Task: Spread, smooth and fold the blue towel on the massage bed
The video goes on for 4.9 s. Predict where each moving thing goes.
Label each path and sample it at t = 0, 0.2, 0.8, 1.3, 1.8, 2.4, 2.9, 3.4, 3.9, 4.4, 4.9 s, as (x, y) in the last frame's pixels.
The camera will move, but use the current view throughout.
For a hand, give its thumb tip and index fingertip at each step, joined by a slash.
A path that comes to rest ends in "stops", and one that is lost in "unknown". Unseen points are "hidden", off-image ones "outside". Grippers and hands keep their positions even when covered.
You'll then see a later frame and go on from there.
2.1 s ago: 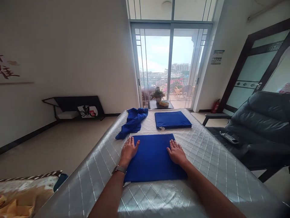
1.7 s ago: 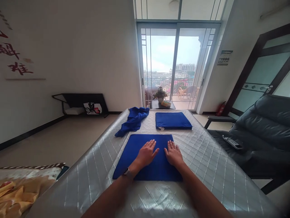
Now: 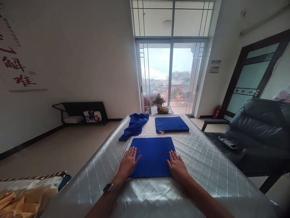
left hand: (142, 156)/(138, 149) (159, 158)/(157, 150) (144, 162)/(141, 154) unknown

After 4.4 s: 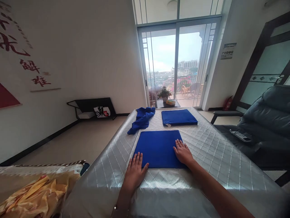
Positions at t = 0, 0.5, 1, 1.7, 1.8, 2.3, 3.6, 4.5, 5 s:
left hand: (148, 164)/(142, 154) (181, 156)/(178, 147) (159, 149)/(155, 143) (147, 152)/(144, 144) (147, 152)/(144, 144) (147, 152)/(142, 145) (149, 142)/(145, 137) (149, 142)/(145, 137) (172, 143)/(169, 137)
right hand: (174, 148)/(176, 141) (176, 149)/(175, 142) (174, 147)/(176, 141) (175, 148)/(176, 141) (174, 146)/(175, 140) (173, 140)/(175, 135) (173, 140)/(175, 135) (172, 135)/(174, 130) (172, 135)/(174, 130)

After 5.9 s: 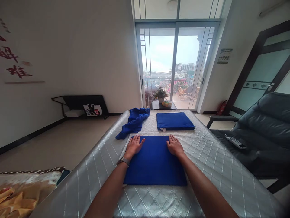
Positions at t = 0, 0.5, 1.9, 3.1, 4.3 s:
left hand: (144, 140)/(140, 135) (140, 139)/(135, 135) (143, 140)/(138, 136) (140, 139)/(137, 134) (140, 149)/(135, 143)

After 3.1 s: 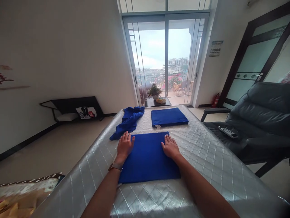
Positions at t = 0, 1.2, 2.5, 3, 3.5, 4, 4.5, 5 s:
left hand: (135, 137)/(131, 134) (135, 148)/(130, 142) (157, 152)/(153, 143) (148, 155)/(144, 146) (135, 158)/(130, 149) (134, 158)/(129, 150) (143, 160)/(140, 150) (159, 170)/(156, 157)
right hand: (162, 142)/(165, 136) (162, 142)/(166, 136) (162, 150)/(165, 142) (162, 150)/(165, 142) (162, 150)/(166, 142) (163, 159)/(166, 149) (163, 163)/(167, 152) (164, 163)/(166, 152)

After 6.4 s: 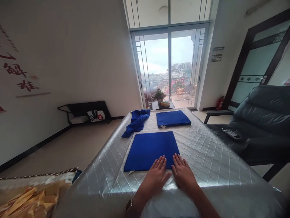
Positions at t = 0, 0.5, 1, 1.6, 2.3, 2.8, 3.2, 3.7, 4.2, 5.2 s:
left hand: (168, 174)/(166, 160) (149, 171)/(147, 159) (137, 167)/(132, 160) (136, 167)/(130, 160) (139, 168)/(136, 159) (174, 149)/(171, 142) (160, 149)/(156, 143) (142, 150)/(138, 144) (141, 149)/(137, 144) (141, 148)/(135, 143)
right hand: (173, 166)/(172, 156) (172, 166)/(173, 156) (173, 166)/(173, 156) (170, 154)/(171, 147) (168, 148)/(171, 142) (171, 151)/(169, 143) (169, 148)/(171, 142) (168, 148)/(171, 142) (167, 144)/(169, 138) (166, 140)/(169, 135)

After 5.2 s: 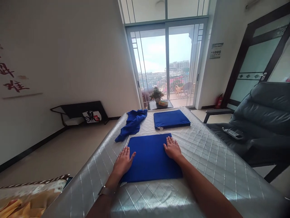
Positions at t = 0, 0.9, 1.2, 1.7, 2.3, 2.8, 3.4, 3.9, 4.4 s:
left hand: (136, 153)/(130, 147) (151, 147)/(147, 141) (137, 148)/(131, 143) (136, 148)/(132, 144) (137, 148)/(131, 143) (142, 147)/(138, 142) (164, 139)/(161, 135) (144, 139)/(140, 136) (141, 140)/(136, 136)

